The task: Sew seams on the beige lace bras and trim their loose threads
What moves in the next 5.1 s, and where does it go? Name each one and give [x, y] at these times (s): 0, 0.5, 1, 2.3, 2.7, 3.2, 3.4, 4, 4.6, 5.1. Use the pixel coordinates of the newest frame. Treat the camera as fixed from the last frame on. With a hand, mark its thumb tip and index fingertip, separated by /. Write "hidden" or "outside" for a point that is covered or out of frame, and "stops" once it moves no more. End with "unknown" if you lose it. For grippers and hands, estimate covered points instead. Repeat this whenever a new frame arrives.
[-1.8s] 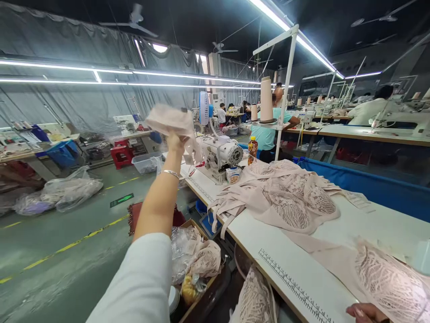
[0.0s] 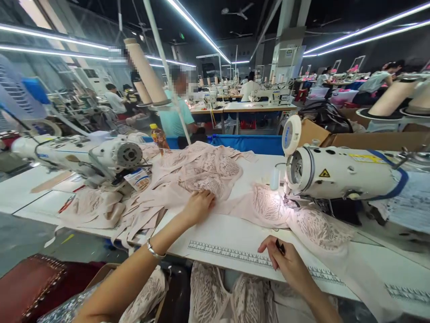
beige lace bra: [290, 215] [290, 214] [290, 215] [284, 211] [284, 210] [284, 209] [284, 210] [286, 213] [281, 214] [280, 211]
black thread snips: [280, 248] [318, 225] [314, 218] [303, 227] [302, 227] [302, 226] [303, 221] [303, 225] [300, 226] [305, 228]
left hand: [212, 203]/[214, 203] [282, 230]/[288, 224] [278, 220]/[280, 223] [271, 208]/[276, 213] [272, 206]/[280, 211] [275, 206]/[281, 210] [273, 205]/[279, 209] [279, 223]/[285, 211] [267, 203]/[280, 206] [284, 220]/[280, 226]
right hand: [266, 239]/[259, 255] [315, 222]/[307, 219] [315, 216]/[308, 212] [308, 224]/[288, 211] [309, 225]/[289, 211] [310, 226]/[297, 222] [306, 223]/[300, 220] [314, 225]/[288, 209] [306, 221]/[288, 210] [308, 224]/[290, 215]

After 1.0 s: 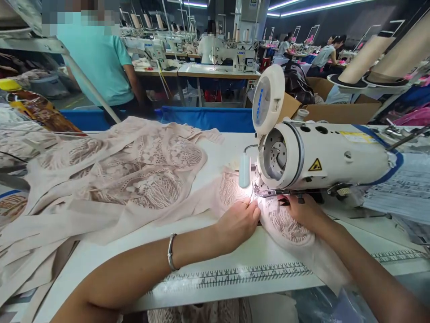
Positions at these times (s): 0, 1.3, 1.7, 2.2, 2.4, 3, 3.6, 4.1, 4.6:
beige lace bra: [262, 206] [256, 205] [256, 204] [256, 202] [256, 203] [259, 207] [253, 209] [252, 207] [248, 204]
black thread snips: [284, 202] [275, 217] [274, 217] [274, 215] [274, 208] [276, 215] [272, 216] [277, 217] [276, 219]
left hand: [250, 216]/[251, 217] [241, 202]/[247, 207] [242, 199]/[252, 203] [245, 200]/[253, 202] [244, 198]/[250, 200] [251, 218]/[257, 203] [237, 197]/[251, 197] [257, 217]/[253, 224] [255, 209]/[254, 211]
right hand: [285, 200]/[278, 196] [280, 213]/[260, 199] [281, 213]/[260, 200] [282, 214]/[269, 212] [277, 209]/[271, 207] [286, 212]/[260, 199] [278, 209]/[260, 200] [280, 212]/[262, 205] [281, 212]/[260, 208]

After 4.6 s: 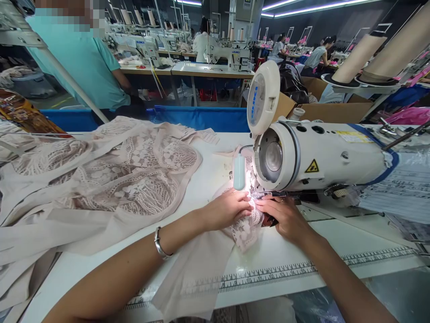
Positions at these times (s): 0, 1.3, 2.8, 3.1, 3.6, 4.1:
beige lace bra: [243, 206] [235, 200] [233, 195] [231, 192] [231, 189] [225, 181]
left hand: [250, 212]/[250, 213] [242, 208]/[249, 209] [248, 211]/[244, 211] [247, 217]/[253, 217] [242, 210]/[252, 210] [239, 200]/[250, 200]

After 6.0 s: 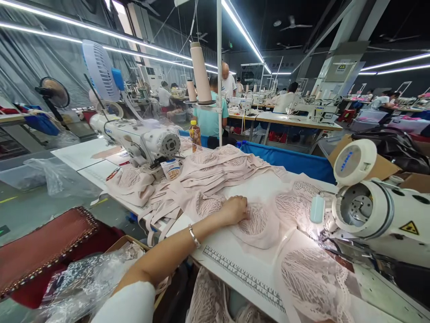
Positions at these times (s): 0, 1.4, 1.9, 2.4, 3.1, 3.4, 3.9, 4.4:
beige lace bra: hidden [304, 263] [302, 278] [291, 287] outside [347, 316] stops
beige lace bra: [254, 223] [241, 197] stops
black thread snips: hidden hidden hidden [314, 318] [353, 322] [341, 259] [336, 262] [327, 264]
left hand: [248, 215]/[245, 204] [292, 292]/[286, 305] [286, 246]/[280, 262] [289, 247]/[286, 268] [325, 317]/[336, 311] [326, 284]/[337, 287] [323, 277]/[317, 259] [322, 277]/[321, 261]

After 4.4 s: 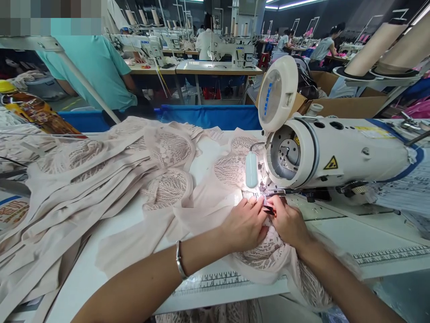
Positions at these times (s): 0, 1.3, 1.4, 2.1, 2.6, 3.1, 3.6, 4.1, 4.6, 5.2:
beige lace bra: [288, 249] [286, 249] [286, 249] [273, 235] [272, 230] [270, 226] stops
black thread snips: [269, 211] [275, 212] [275, 212] [283, 217] [285, 220] [280, 215] [281, 215] [280, 209] [294, 225] [294, 227]
left hand: [268, 227]/[265, 211] [265, 227]/[268, 215] [264, 228]/[270, 215] [262, 226]/[257, 213] [264, 223]/[261, 222] [269, 228]/[260, 217] [269, 229]/[265, 210] [262, 213]/[259, 209] [257, 213]/[258, 210] [256, 212]/[263, 212]
right hand: [270, 206]/[267, 206] [278, 210]/[269, 204] [281, 212]/[265, 201] [282, 214]/[276, 214] [284, 216]/[277, 209] [286, 214]/[264, 198] [287, 212]/[265, 203] [287, 207]/[264, 198] [290, 218]/[286, 220] [295, 223]/[280, 218]

